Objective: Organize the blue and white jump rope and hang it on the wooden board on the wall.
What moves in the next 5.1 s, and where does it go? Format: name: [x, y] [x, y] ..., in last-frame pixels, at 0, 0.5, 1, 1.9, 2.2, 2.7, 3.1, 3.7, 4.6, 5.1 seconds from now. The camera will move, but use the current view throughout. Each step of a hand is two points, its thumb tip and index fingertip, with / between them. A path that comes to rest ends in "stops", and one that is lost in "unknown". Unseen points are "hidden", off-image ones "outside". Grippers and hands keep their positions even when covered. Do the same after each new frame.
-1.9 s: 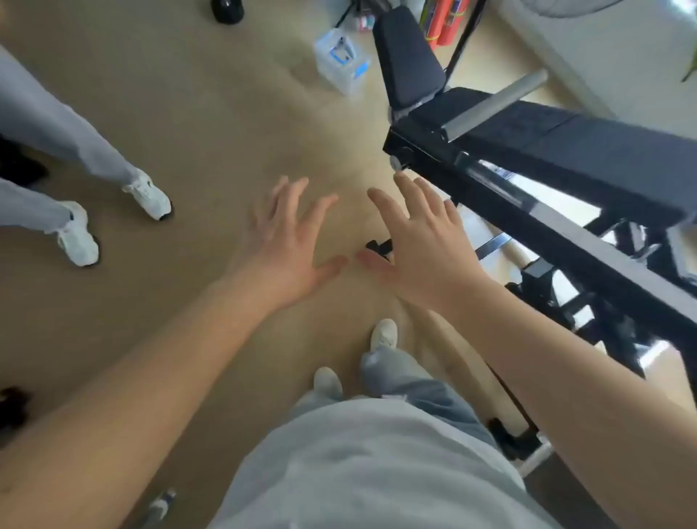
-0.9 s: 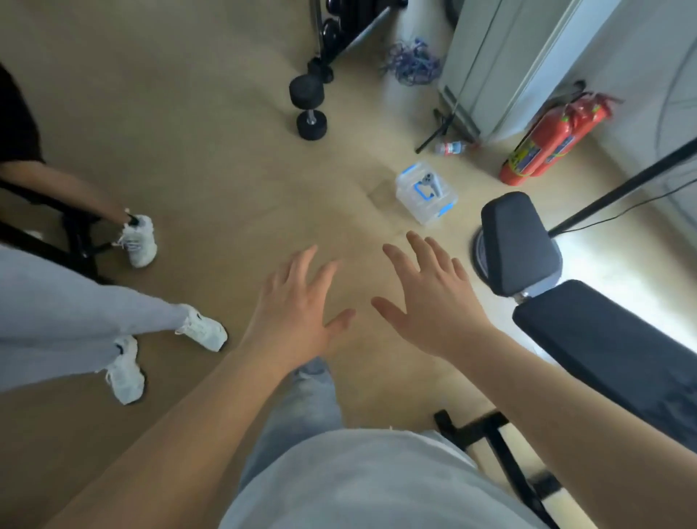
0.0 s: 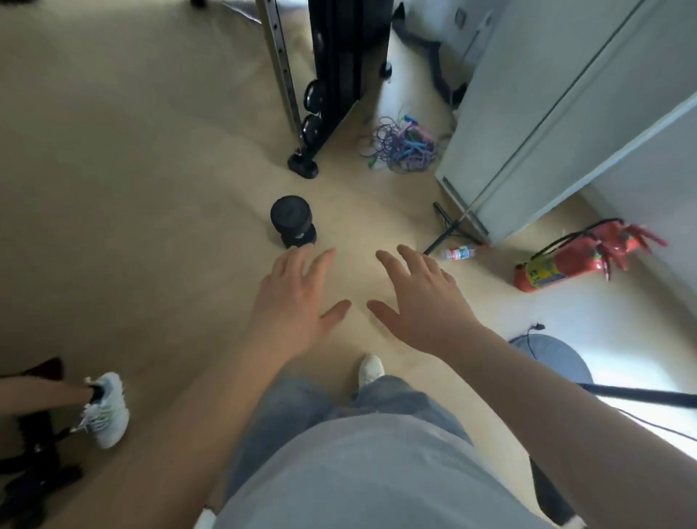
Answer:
blue and white jump rope with blue handles: [406, 147] [406, 147] [406, 147] [406, 147] [406, 147] [406, 147] [411, 146] [406, 140] [392, 120] [386, 97]
purple jump rope with pink handles: [394, 143] [394, 143] [394, 143] [394, 143] [394, 143] [394, 143] [394, 143] [396, 144] [390, 154] [374, 177]
left hand: [349, 297]/[327, 245] [311, 124]/[309, 89] [347, 41]/[354, 18] [417, 57]/[416, 63] [401, 100]/[407, 99] [399, 148]/[401, 146] [395, 151]/[402, 148] [396, 145]/[398, 143] [394, 104]/[403, 103] [391, 73]/[395, 80]
right hand: [370, 299]/[383, 248] [332, 114]/[351, 84] [366, 45]/[389, 30] [423, 57]/[438, 57] [411, 104]/[421, 105] [406, 148]/[412, 151] [398, 150]/[406, 147] [397, 147]/[400, 146] [398, 121]/[397, 117] [379, 100]/[384, 97]

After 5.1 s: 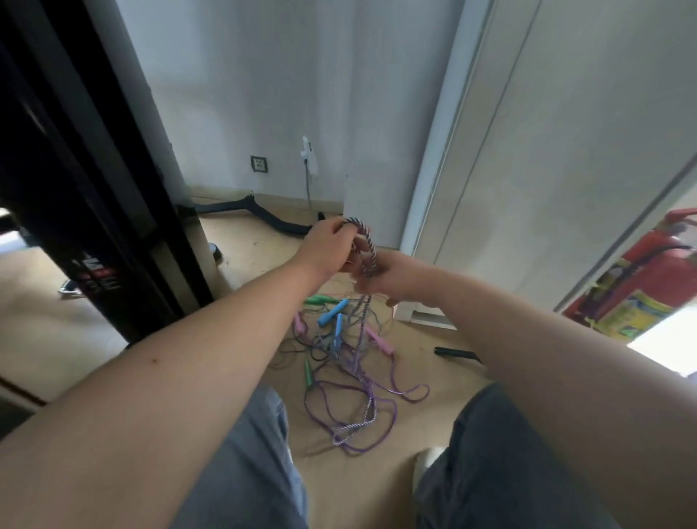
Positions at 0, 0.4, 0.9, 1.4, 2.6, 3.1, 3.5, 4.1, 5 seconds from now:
blue and white jump rope with blue handles: [354, 273] [371, 263] [367, 282] [360, 277] [366, 274] [363, 276] [369, 276] [366, 284] [362, 287]
left hand: [352, 225]/[369, 233] [405, 251]/[405, 272] [371, 277]/[365, 283] [359, 271]/[349, 284] [358, 273]/[349, 283] [371, 259]/[373, 271] [365, 271]/[359, 282] stops
right hand: [357, 288]/[354, 276] [386, 238]/[380, 249] [389, 272]/[395, 258] [397, 271]/[406, 284] [397, 247]/[402, 262] [379, 259]/[383, 261] [389, 225]/[397, 239] [378, 266]/[391, 285] [369, 260]/[379, 273]

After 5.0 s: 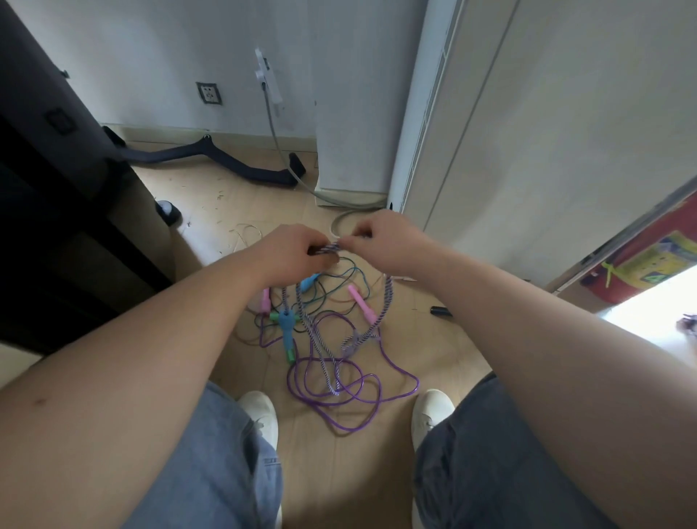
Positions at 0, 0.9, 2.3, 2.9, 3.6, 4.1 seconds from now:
left hand: [339, 252]/[326, 266] [316, 250]/[300, 267] [320, 248]/[311, 263] [313, 236]/[309, 251] [334, 243]/[324, 260] [327, 227]/[329, 240]
right hand: [337, 234]/[353, 249] [335, 250]/[338, 270] [328, 244]/[345, 261] [374, 238]/[398, 259] [365, 234]/[367, 242] [345, 298]/[340, 277]

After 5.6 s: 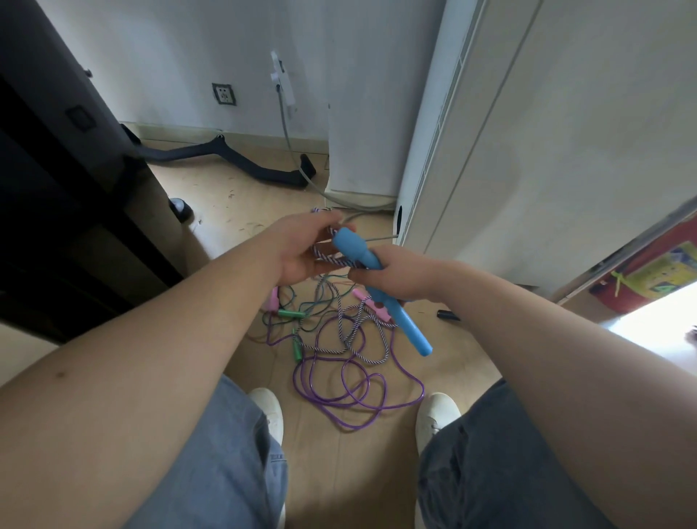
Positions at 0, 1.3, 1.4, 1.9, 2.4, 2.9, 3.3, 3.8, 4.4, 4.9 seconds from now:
blue and white jump rope with blue handles: [359, 273] [364, 274] [367, 270] [363, 268] [363, 258] [356, 247] [346, 232] [349, 300] [332, 241] [368, 244]
left hand: [341, 215]/[349, 227] [304, 205]/[318, 226] [315, 215]/[322, 252] [335, 251]/[347, 243] [320, 226]/[335, 233] [310, 239]/[321, 244] [341, 265]/[340, 269] [368, 258]/[334, 267] [309, 243]/[316, 245] [372, 255]/[343, 273]
right hand: [351, 272]/[364, 279] [374, 291]/[378, 290] [370, 284]/[375, 285] [363, 284]/[362, 283] [373, 271]/[365, 274] [363, 274]/[357, 272] [368, 258]/[370, 257] [383, 299]/[381, 299] [356, 263]/[359, 260] [411, 262]/[401, 258]

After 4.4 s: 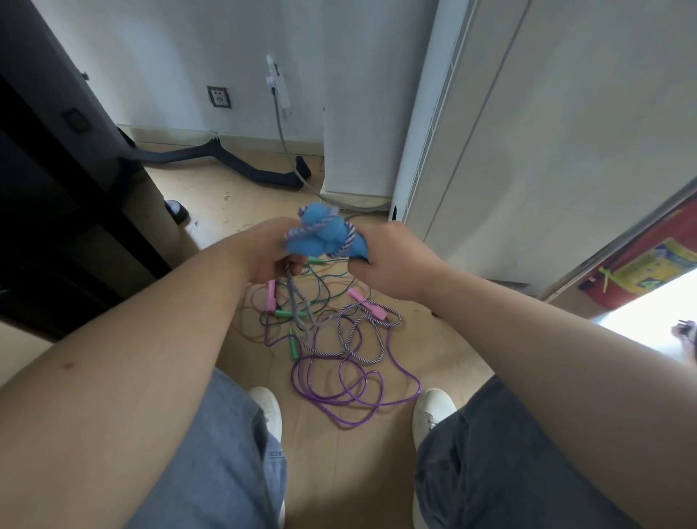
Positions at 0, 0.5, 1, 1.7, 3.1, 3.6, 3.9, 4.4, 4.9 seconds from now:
blue and white jump rope with blue handles: [330, 238] [365, 241] [330, 237] [342, 283] [347, 218] [362, 268] [333, 280] [379, 242] [334, 272]
left hand: [307, 241]/[314, 242] [369, 251]/[341, 269] [311, 238]/[310, 248] [367, 229]/[325, 249] [323, 234]/[329, 249] [375, 251]/[331, 264] [342, 224]/[314, 251] [374, 262]/[347, 284] [329, 224]/[312, 248]
right hand: [353, 259]/[357, 256] [407, 259]/[397, 255] [356, 259]/[358, 254] [374, 287]/[374, 285] [361, 236]/[366, 240] [390, 268]/[386, 266] [351, 287]/[361, 287] [404, 258]/[402, 257] [348, 293]/[364, 293]

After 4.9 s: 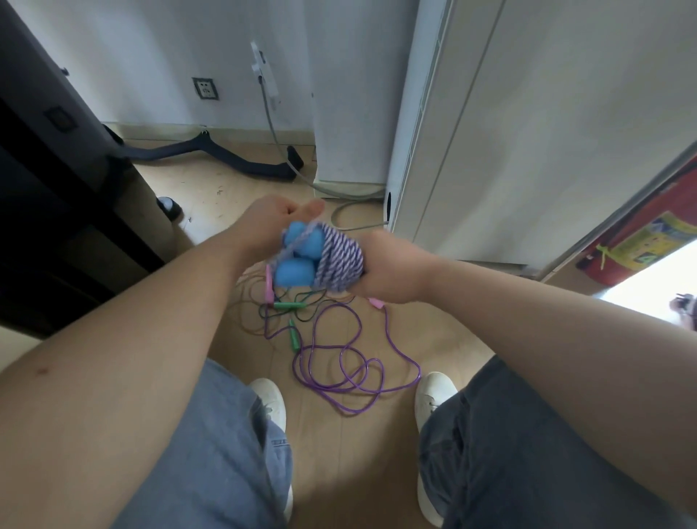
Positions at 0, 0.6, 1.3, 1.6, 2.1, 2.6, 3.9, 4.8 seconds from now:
blue and white jump rope with blue handles: [327, 259] [363, 242] [330, 262] [327, 262] [335, 257] [350, 216] [342, 237] [357, 239]
left hand: [320, 211]/[304, 236] [370, 247]/[332, 265] [341, 218]/[332, 257] [330, 211]/[315, 242] [317, 189]/[331, 219] [336, 203]/[344, 202] [327, 203]/[324, 193] [338, 202]/[331, 161]
right hand: [342, 280]/[357, 278] [395, 252]/[393, 250] [362, 252]/[358, 247] [339, 278]/[340, 249] [337, 225]/[343, 236] [370, 189]/[372, 200] [348, 215]/[346, 227] [370, 207]/[349, 203]

